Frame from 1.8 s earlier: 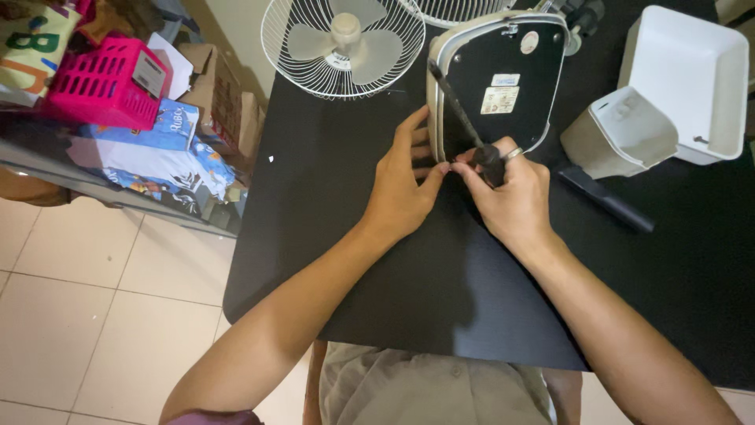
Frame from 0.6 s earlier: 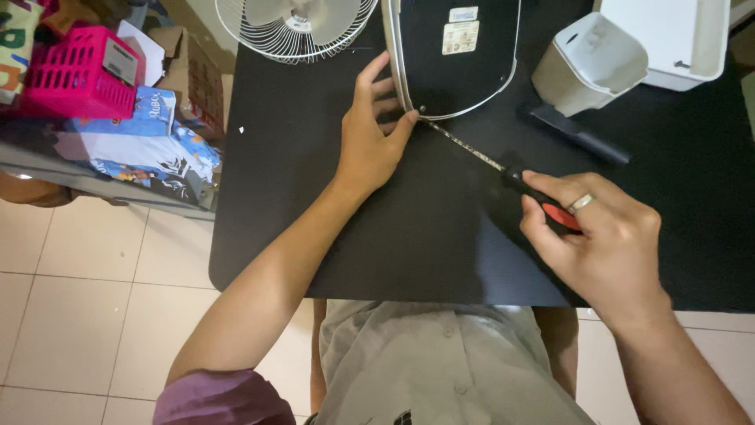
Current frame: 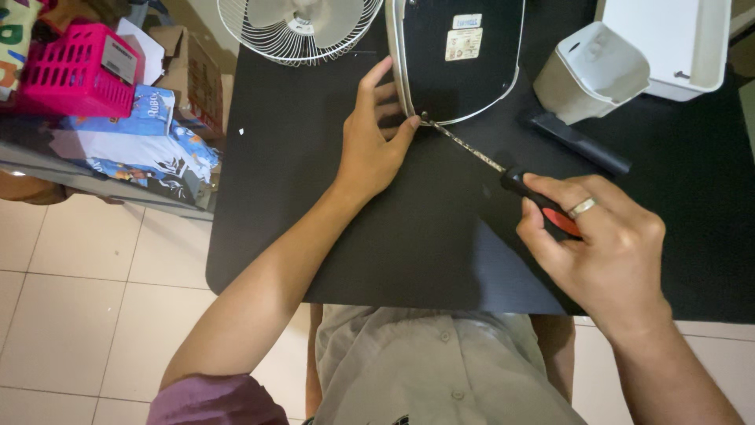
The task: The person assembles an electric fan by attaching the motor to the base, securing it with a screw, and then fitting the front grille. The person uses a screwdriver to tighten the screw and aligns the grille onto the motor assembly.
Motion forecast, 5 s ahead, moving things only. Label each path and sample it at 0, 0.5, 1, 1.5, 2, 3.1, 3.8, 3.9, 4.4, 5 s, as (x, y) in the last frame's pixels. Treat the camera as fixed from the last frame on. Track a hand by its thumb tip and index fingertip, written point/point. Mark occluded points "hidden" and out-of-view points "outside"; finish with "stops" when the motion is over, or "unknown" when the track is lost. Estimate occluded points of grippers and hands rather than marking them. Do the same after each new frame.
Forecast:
black and red screwdriver: (507, 176) (511, 176) (489, 168) (503, 157) (496, 175) (522, 163) (525, 160) (519, 160) (517, 161) (525, 161)
cream fan base with stand: (455, 50) (455, 49) (455, 48) (455, 47) (455, 34) stops
left hand: (415, 121)/(387, 59) (414, 122)/(387, 59) (416, 122)/(388, 58) (422, 121)/(399, 68) stops
right hand: (527, 200)/(534, 180) (531, 201)/(537, 181) (504, 214)/(498, 175) (511, 198)/(548, 179) (498, 217)/(552, 212) (534, 188)/(562, 177) (541, 202)/(584, 190) (532, 194)/(576, 182) (522, 191)/(577, 183) (552, 203)/(564, 170)

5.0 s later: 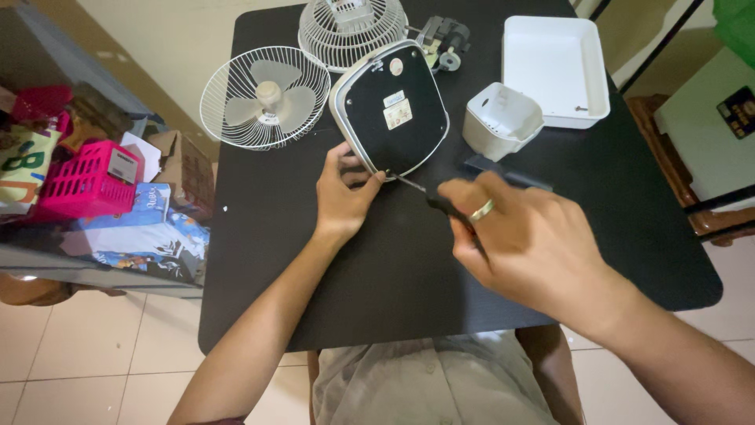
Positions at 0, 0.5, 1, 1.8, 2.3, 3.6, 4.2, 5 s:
black and red screwdriver: (433, 196) (438, 202) (436, 197) (437, 200) (441, 197) (465, 224) (423, 216) (423, 216)
cream fan base with stand: (390, 110) (392, 111) (392, 108) (393, 108) (391, 110) (390, 112) (367, 114) (329, 111)
left hand: (380, 175)/(355, 144) (379, 178)/(356, 147) (380, 173)/(356, 142) (382, 174)/(356, 143) (383, 174)/(357, 143) (385, 174)/(354, 142) (349, 171)/(329, 134) (304, 167)/(300, 121)
right hand: (459, 224)/(461, 199) (454, 222)/(477, 210) (446, 216)/(473, 208) (460, 232)/(466, 208) (469, 228)/(474, 194) (508, 227)/(503, 212) (459, 188)/(459, 161) (364, 68)/(363, 46)

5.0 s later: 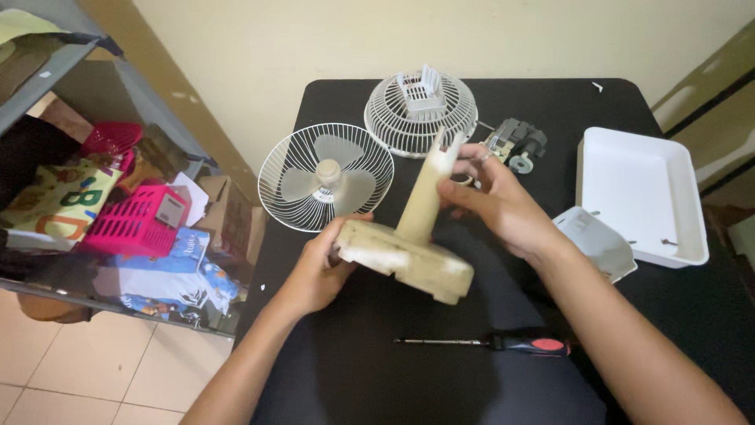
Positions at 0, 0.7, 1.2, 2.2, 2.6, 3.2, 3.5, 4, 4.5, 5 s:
cream fan base with stand: (409, 242) (418, 256) (424, 259) (430, 309) outside outside outside outside (396, 385) outside
grey fan motor: (516, 143) (516, 143) (503, 151) (634, 32) (531, 92) (419, 67) (437, 110) (479, 81) (466, 72) (540, 87)
left hand: (361, 264)/(366, 219) (450, 202)/(441, 146) (444, 209)/(427, 149) (425, 214)/(388, 145) (532, 150)/(486, 26) (474, 132)/(380, 2) (465, 180)/(408, 42) (422, 247)/(404, 183) (417, 201)/(407, 192) (400, 202)/(396, 200)
right hand: (444, 185)/(443, 156) (499, 155)/(495, 141) (489, 153)/(508, 143) (576, 73)/outside (494, 81)/outside (527, 80)/(422, 96) (494, 134)/(432, 69) (509, 137)/(489, 28) (490, 131)/(507, 28) (560, 158)/(543, 48)

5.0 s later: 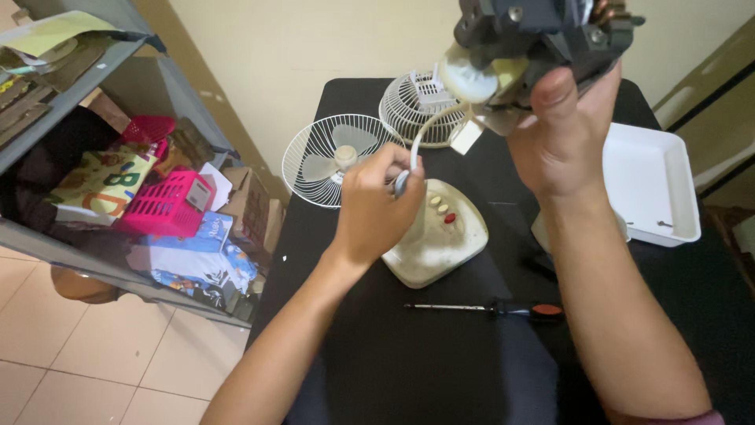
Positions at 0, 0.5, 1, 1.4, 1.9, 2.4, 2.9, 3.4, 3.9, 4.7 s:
grey fan motor: (537, 47) (486, 64) (524, 49) (484, 35) (418, 87) (515, 55) (475, 76) (445, 85) (500, 74) (493, 55)
left hand: (418, 166)/(414, 164) (398, 181)/(398, 142) (412, 176)/(425, 148) (412, 179)/(424, 160) (397, 172)/(401, 147) (419, 178)/(419, 147) (398, 195)/(410, 172) (417, 208)/(407, 184) (416, 202)/(410, 192) (426, 188)/(429, 162)
right hand: (551, 99)/(541, 24) (513, 101)/(498, 30) (561, 89)/(524, 31) (504, 81)/(504, 6) (415, 142)/(443, 39) (541, 85)/(508, 37) (477, 124)/(504, 31) (435, 130)/(480, 40) (558, 71)/(480, 76) (540, 79)/(478, 34)

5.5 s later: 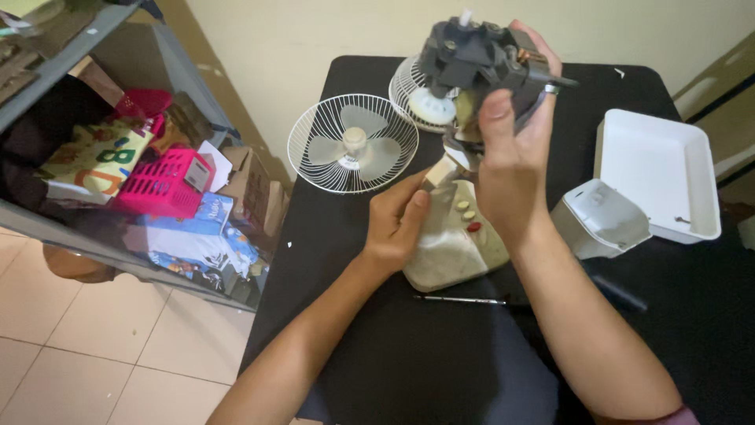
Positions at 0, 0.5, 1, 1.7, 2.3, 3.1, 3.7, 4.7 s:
cream fan base with stand: (451, 236) (456, 241) (446, 259) (449, 242) (449, 242) (449, 242) (449, 242) (457, 233)
grey fan motor: (486, 73) (451, 100) (403, 138) (400, 133) (428, 119) (434, 119) (442, 120) (484, 110)
left hand: (426, 194)/(434, 169) (448, 209)/(439, 167) (435, 209)/(433, 188) (409, 167)/(352, 102) (451, 146)/(380, 91) (463, 148)/(401, 87) (474, 151)/(409, 85) (443, 191)/(431, 165)
right hand: (497, 98)/(514, 45) (428, 144)/(494, 54) (377, 180)/(424, 95) (461, 177)/(448, 149) (460, 193)/(456, 175) (457, 200)/(446, 179) (460, 201)/(452, 195) (471, 168)/(479, 140)

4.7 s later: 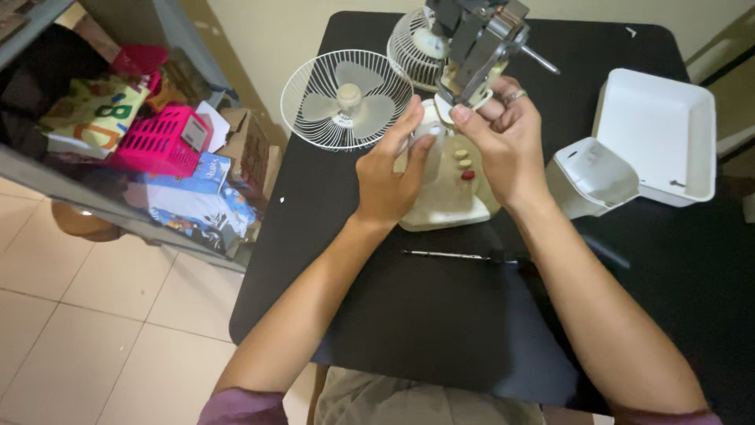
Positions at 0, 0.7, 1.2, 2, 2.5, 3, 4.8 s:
cream fan base with stand: (446, 183) (452, 169) (453, 170) (440, 162) (442, 170) (446, 170) (455, 173)
grey fan motor: (478, 41) (475, 39) (476, 58) (476, 32) (469, 34) (462, 36) hidden
left hand: (429, 135)/(417, 104) (451, 124)/(416, 94) (450, 127)/(416, 94) (455, 86)/(432, 44) (460, 96)/(436, 47) (458, 102)/(433, 60) (440, 81)/(439, 73)
right hand: (459, 108)/(472, 78) (468, 64)/(465, 35) (478, 67)/(464, 42) outside/(483, 6) unknown

